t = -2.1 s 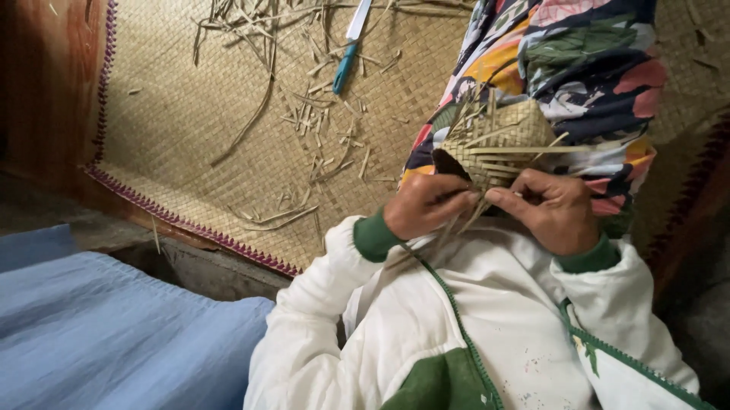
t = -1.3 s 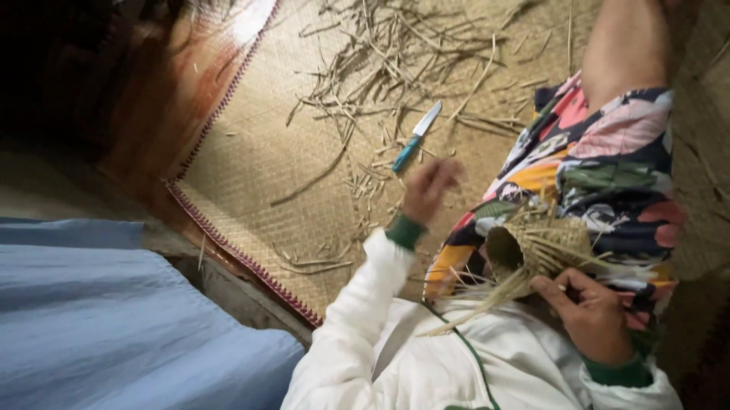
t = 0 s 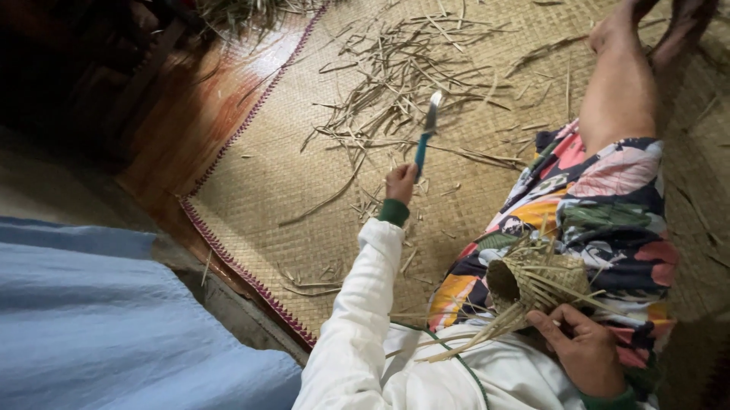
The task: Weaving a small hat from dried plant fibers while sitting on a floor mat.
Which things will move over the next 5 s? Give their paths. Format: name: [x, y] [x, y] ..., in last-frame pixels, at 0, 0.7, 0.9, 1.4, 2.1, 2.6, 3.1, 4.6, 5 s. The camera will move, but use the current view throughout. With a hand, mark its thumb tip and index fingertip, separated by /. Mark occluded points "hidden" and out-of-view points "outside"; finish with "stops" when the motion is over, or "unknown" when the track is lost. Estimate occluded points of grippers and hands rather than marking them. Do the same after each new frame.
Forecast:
small woven fiber hat: [536, 285] [538, 272] [543, 277] [548, 272] [552, 272] [549, 274] [545, 273] [542, 271] [538, 270]
left hand: [414, 168]/[417, 169] [439, 195]/[434, 184] [499, 279]/[513, 279] [514, 300]/[534, 298] [529, 323]/[538, 323] [520, 299]/[527, 298] [515, 305]/[516, 297] [522, 305]/[497, 290] [523, 310]/[505, 308]
right hand: [537, 320]/[545, 340] [537, 313]/[547, 332] [535, 317]/[546, 334] [532, 313]/[545, 327] [534, 308]/[549, 325] [530, 309]/[553, 329] [526, 304]/[547, 323] [527, 312]/[535, 319] [522, 310]/[542, 324]

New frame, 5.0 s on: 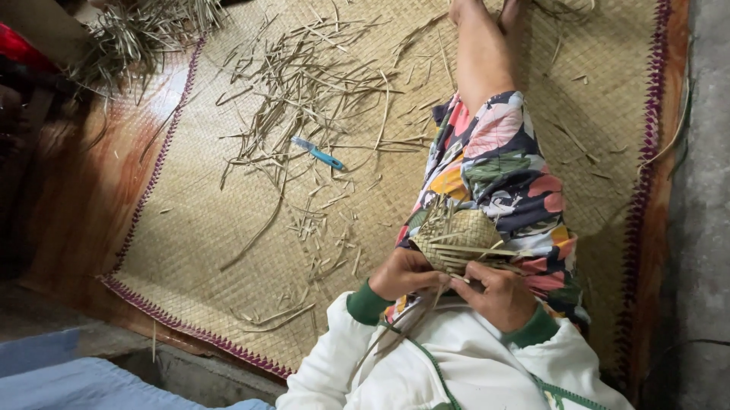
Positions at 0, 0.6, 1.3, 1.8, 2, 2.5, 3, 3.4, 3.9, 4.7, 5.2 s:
small woven fiber hat: [455, 239] [453, 230] [456, 231] [452, 222] [455, 225] [454, 222] [455, 226] [458, 227] [466, 230] [456, 235] [456, 235]
left hand: [451, 280]/[436, 284] [434, 265]/[429, 267] [438, 260]/[435, 253] [438, 263]/[433, 260] [440, 258]/[434, 259] [443, 250]/[439, 264] [440, 252]/[434, 266] [443, 253]/[436, 272] [435, 255]/[436, 249] [426, 286]/[429, 281] [436, 272]/[436, 263]
right hand: [453, 280]/[473, 287] [463, 279]/[488, 279] [469, 281]/[489, 285] [458, 261]/[482, 271] [460, 263]/[483, 274] [452, 258]/[475, 272] [452, 261]/[477, 275] [449, 265]/[476, 277] [454, 266]/[477, 279] [460, 275]/[473, 279] [458, 260]/[480, 278]

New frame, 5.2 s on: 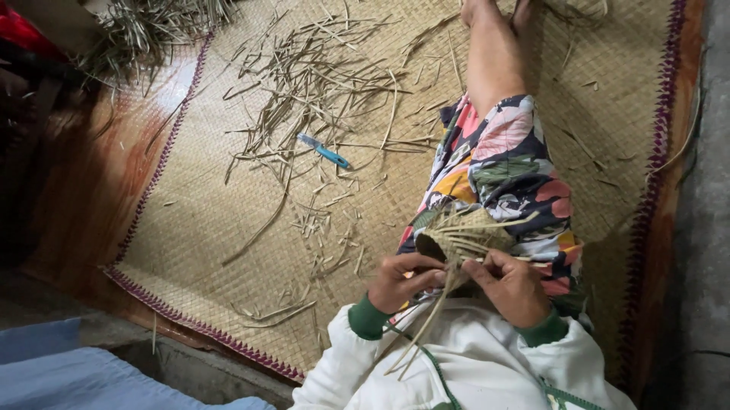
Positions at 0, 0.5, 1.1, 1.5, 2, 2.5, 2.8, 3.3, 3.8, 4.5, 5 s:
small woven fiber hat: [461, 237] [462, 236] [452, 238] [455, 236] [454, 238] [465, 230] [460, 233] [457, 228] [462, 227] stops
left hand: [440, 275]/[440, 266] [431, 295]/[432, 288] [432, 273]/[433, 267] [436, 270]/[432, 263] [445, 273]/[425, 272] [451, 266]/[441, 269] [443, 268]/[434, 273] [428, 241]/[422, 248] [445, 253]/[442, 255] [447, 260]/[434, 267] [448, 248]/[440, 264]
right hand: [463, 263]/[484, 281] [456, 266]/[486, 279] [455, 272]/[473, 283] [453, 273]/[466, 278] [455, 277]/[469, 277] [459, 268]/[488, 275] [452, 270]/[500, 275] [526, 275]/[565, 292] [476, 273]/[495, 279] [467, 266]/[488, 276] [460, 261]/[481, 277]

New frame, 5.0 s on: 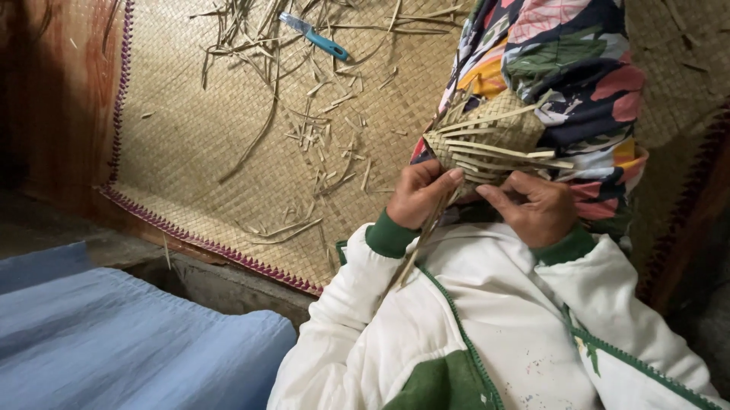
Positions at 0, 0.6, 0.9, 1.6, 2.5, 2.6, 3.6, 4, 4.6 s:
small woven fiber hat: [484, 139] [479, 137] [483, 139] [496, 142] [476, 146] [478, 149] [486, 147] [470, 146] [485, 152]
left hand: [466, 173]/[455, 192] [459, 174]/[446, 204] [458, 171]/[452, 200] [462, 193]/[469, 185] [430, 205]/[434, 197] [433, 206]/[441, 192] [441, 198]/[442, 189] [442, 203]/[445, 191] [457, 200]/[454, 199]
right hand: [479, 187]/[504, 205] [485, 190]/[510, 204] [477, 186]/[502, 206] [500, 193]/[513, 204] [491, 180]/[499, 187] [495, 179]/[508, 190] [497, 176]/[510, 185] [493, 165]/[502, 171] [494, 192]/[517, 201]

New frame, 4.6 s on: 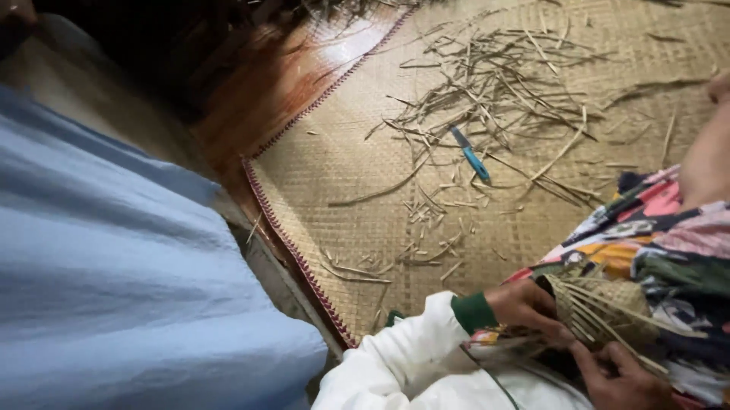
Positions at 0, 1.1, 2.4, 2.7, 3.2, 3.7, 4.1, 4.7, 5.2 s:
small woven fiber hat: [597, 312] [632, 314] [615, 307] [613, 306] [612, 305] [611, 303] [596, 303] [589, 295] [632, 324]
left hand: [556, 333]/[548, 333] [586, 332]/[590, 333] [582, 315]/[563, 328] [582, 317]/[565, 332] [582, 313]/[568, 330] [580, 319]/[568, 328] [551, 331]/[547, 328] [552, 330]/[565, 325] [579, 325]/[564, 341]
right hand: [583, 351]/[603, 373] outside [593, 339]/[609, 372] [589, 338]/[608, 374] [591, 338]/[610, 369] [584, 334]/[606, 372] [571, 346]/[603, 370] [579, 342]/[594, 358] [597, 359]/[606, 362]

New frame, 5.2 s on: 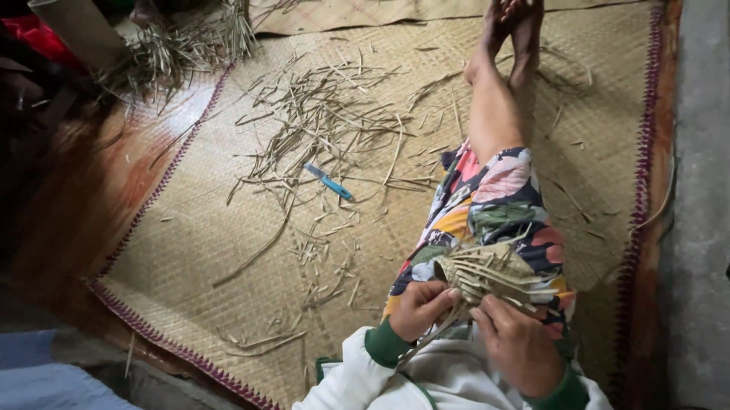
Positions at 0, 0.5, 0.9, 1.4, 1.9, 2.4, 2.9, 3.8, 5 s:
small woven fiber hat: [485, 276] [472, 265] [472, 267] [470, 267] [470, 267] [475, 268] [467, 264] [473, 269] [470, 272]
left hand: [452, 294]/[448, 312] [434, 292]/[447, 287] [438, 293]/[449, 287] [437, 314]/[441, 313] [417, 331]/[421, 326] [416, 336]/[422, 332] [436, 295]/[431, 286] [390, 300]/[396, 304] [449, 295]/[449, 289]
right hand: [474, 315]/[480, 315] [467, 298]/[475, 300] [469, 300]/[477, 304] [469, 298]/[476, 303] [465, 299]/[472, 304] [469, 298]/[474, 303] [462, 297]/[479, 313] [493, 302]/[497, 308] [473, 309]/[478, 315]

